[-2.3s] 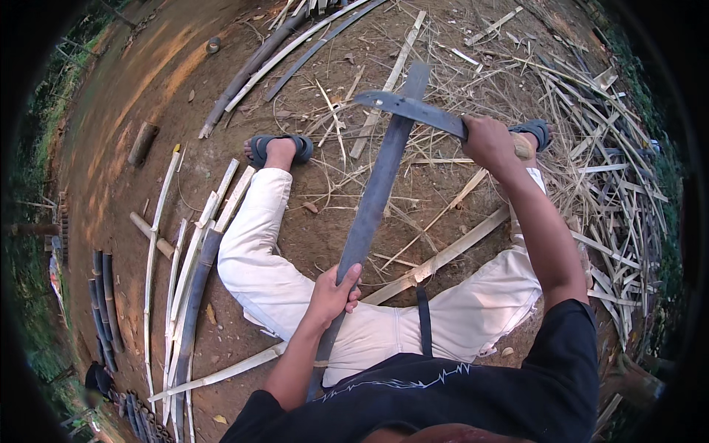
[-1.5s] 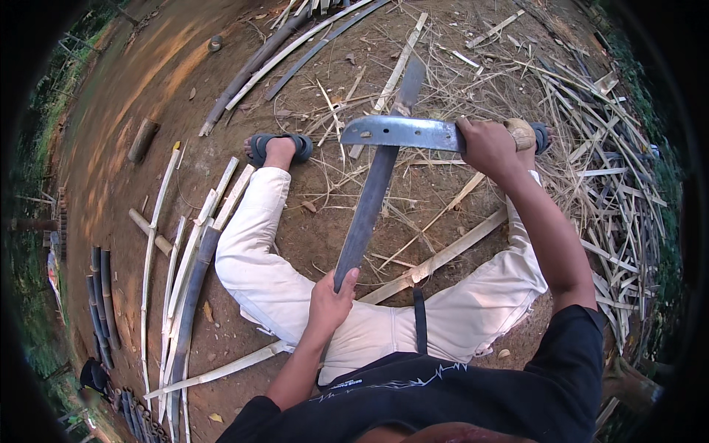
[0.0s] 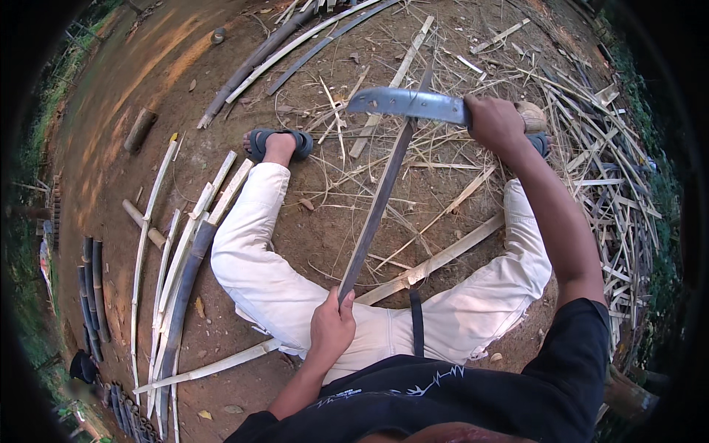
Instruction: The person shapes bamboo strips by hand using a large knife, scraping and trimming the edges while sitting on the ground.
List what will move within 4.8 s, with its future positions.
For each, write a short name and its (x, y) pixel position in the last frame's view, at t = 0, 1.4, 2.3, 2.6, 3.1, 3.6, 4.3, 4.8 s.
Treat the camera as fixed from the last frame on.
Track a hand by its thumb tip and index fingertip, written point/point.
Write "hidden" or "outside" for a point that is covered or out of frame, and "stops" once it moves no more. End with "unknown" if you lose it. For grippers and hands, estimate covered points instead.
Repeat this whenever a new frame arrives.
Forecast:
large steel knife with wooden handle: (435, 107) (433, 185) (439, 171) (435, 163) (433, 160) (422, 195) (507, 113) (466, 110)
long bamboo strip, dark outside and pale inside: (366, 238) (356, 253) (359, 251) (358, 248) (356, 248) (364, 255) (386, 246) (375, 238)
left hand: (351, 293)/(345, 296) (330, 279)/(340, 312) (331, 285)/(343, 313) (325, 283)/(335, 314) (327, 281)/(337, 315) (330, 290)/(338, 323) (342, 293)/(341, 328) (335, 288)/(336, 323)
right hand: (478, 112)/(479, 111) (467, 181)/(466, 162) (475, 167)/(475, 154) (463, 181)/(463, 162) (460, 189)/(461, 164) (455, 207)/(454, 180) (500, 150)/(504, 138) (481, 153)/(486, 135)

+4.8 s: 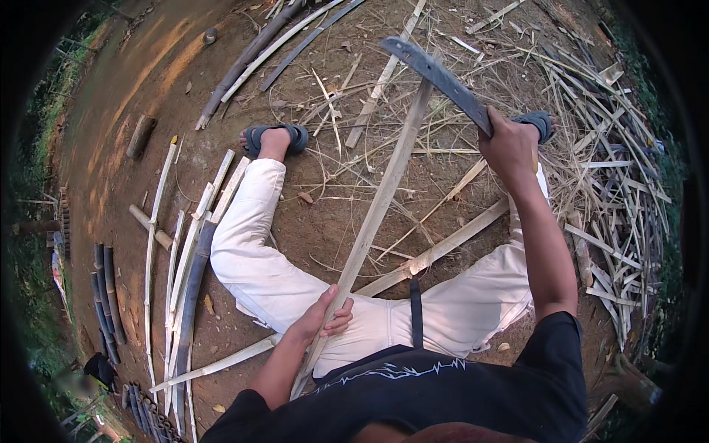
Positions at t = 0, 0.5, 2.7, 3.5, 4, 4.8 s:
large steel knife with wooden handle: (456, 92) (417, 129) (353, 221) (379, 235) (366, 210) (345, 279)
long bamboo strip, dark outside and pale inside: (369, 230) (364, 228) (350, 114) (362, 113) (370, 100) (357, 122)
left hand: (330, 283)/(333, 318) (326, 281)/(329, 319) (321, 272)/(300, 264) (327, 289)/(311, 285) (334, 265)/(318, 262) (331, 289)/(323, 277)
right hand: (476, 137)/(479, 118) (460, 146)/(457, 125) (388, 212)/(376, 188) (409, 209)/(391, 191) (402, 221)/(393, 193) (375, 269)/(359, 245)

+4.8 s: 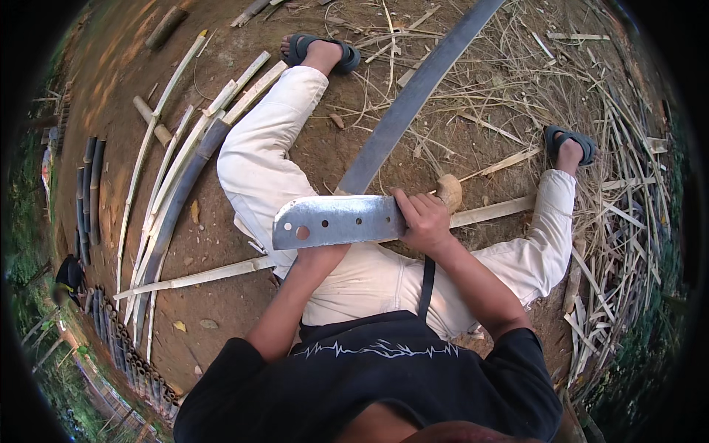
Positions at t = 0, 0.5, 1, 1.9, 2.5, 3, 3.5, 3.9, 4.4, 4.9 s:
large steel knife with wooden handle: (368, 218) (443, 131) (428, 146) (505, 72) (533, 68) (410, 183) (407, 168) (511, 60) (520, 49) (597, 88)
long bamboo strip, dark outside and pale inside: (436, 64) (451, 71) (444, 82) (412, 114) (415, 112) (405, 108) (408, 113) (416, 121) (410, 126) (411, 108)
left hand: (347, 225)/(343, 209) (364, 215)/(347, 199) (361, 210)/(356, 204) (346, 223)/(350, 223) (346, 223)/(349, 225) (328, 198)/(360, 220) (347, 203)/(367, 209) (348, 231)/(359, 237) (328, 271)/(328, 278) (314, 280)/(312, 274)
right hand: (401, 218)/(396, 188) (452, 175)/(462, 146) (449, 180)/(458, 149) (508, 114)/(521, 97) (528, 100)/(539, 95) (451, 170)/(444, 146) (451, 180)/(450, 151) (525, 100)/(536, 79) (543, 87)/(552, 63) (582, 98)/(582, 109)

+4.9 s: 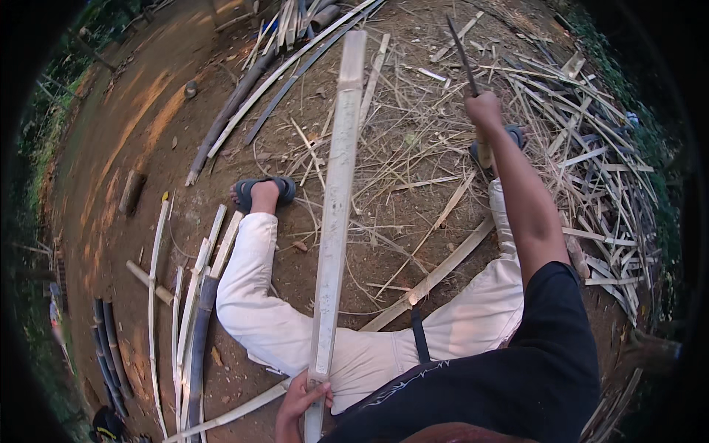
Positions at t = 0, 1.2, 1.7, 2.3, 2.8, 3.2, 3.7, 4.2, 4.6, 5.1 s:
large steel knife with wooden handle: (469, 75) (353, 235) (343, 249) (356, 247) (353, 277) (350, 237) (369, 238) (395, 118) (438, 57) (410, 227)
long bamboo strip, dark outside and pale inside: (336, 216) (339, 204) (337, 233) (337, 255) (344, 220) (341, 233) (344, 221) (348, 239) (344, 244) (255, 190)
left hand: (328, 385)/(327, 381) (346, 292)/(346, 300) (346, 299)/(346, 308) (344, 330)/(330, 328) (351, 290)/(342, 276) (347, 296)/(342, 284) (348, 309)/(343, 299) (350, 323)/(343, 312) (344, 361)/(333, 345) (273, 252)/(250, 245)
right hand: (462, 98)/(470, 105) (389, 223)/(380, 202) (392, 261)/(377, 235) (363, 268)/(359, 266) (398, 277)/(377, 250) (399, 243)/(381, 215) (404, 215)/(388, 195) (427, 140)/(423, 120) (446, 84)/(450, 84) (412, 248)/(423, 234)

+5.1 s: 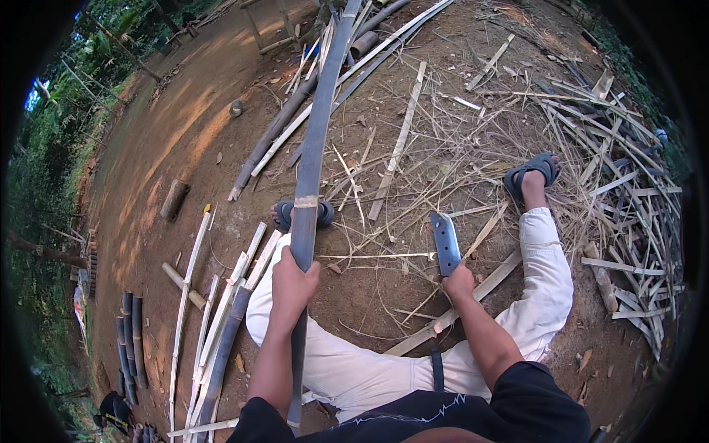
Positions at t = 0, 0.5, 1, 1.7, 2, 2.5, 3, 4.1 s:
long bamboo strip, dark outside and pale inside: (306, 205) (358, 238) (336, 272) (341, 324) (346, 276) (365, 270) (358, 311) (361, 289)
left hand: (315, 265)/(294, 255) (384, 193)/(359, 194) (319, 424)/(297, 418) (342, 339)/(336, 361) (326, 312)/(336, 327) (308, 402)/(301, 392) (326, 363)/(326, 360) (336, 331)/(312, 316)
right hand: (448, 278)/(460, 266) (345, 313)/(338, 315) (338, 243)/(329, 243) (356, 284)/(349, 273) (353, 257)/(349, 243) (374, 244)/(371, 235) (382, 244)/(381, 235) (422, 261)/(427, 255)

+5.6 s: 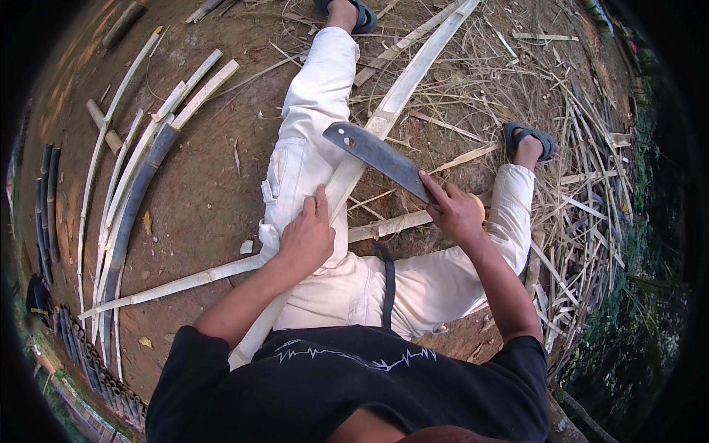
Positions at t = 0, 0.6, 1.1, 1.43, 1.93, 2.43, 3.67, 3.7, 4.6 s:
large steel knife with wooden handle: (404, 174) (429, 136) (415, 156) (421, 140) (437, 103) (454, 77) (385, 155) (388, 151) (487, 93)
long bamboo strip, dark outside and pale inside: (341, 186) (345, 189) (338, 189) (338, 181) (335, 168) (339, 158) (333, 168) (333, 169) (338, 163)
left hand: (328, 233)/(319, 187) (325, 246)/(314, 202) (303, 271)/(293, 227) (289, 286)/(279, 242) (278, 295)/(268, 252) (271, 305)/(261, 263) (293, 269)/(271, 246) (295, 269)/(272, 247) (291, 272)/(271, 252)
right hand: (433, 205)/(423, 170) (445, 180)/(447, 145) (442, 181)/(435, 150) (452, 163)/(448, 132) (451, 141)/(453, 112) (464, 112)/(468, 89) (418, 187)/(415, 155) (418, 184)/(414, 152) (486, 118)/(495, 105)

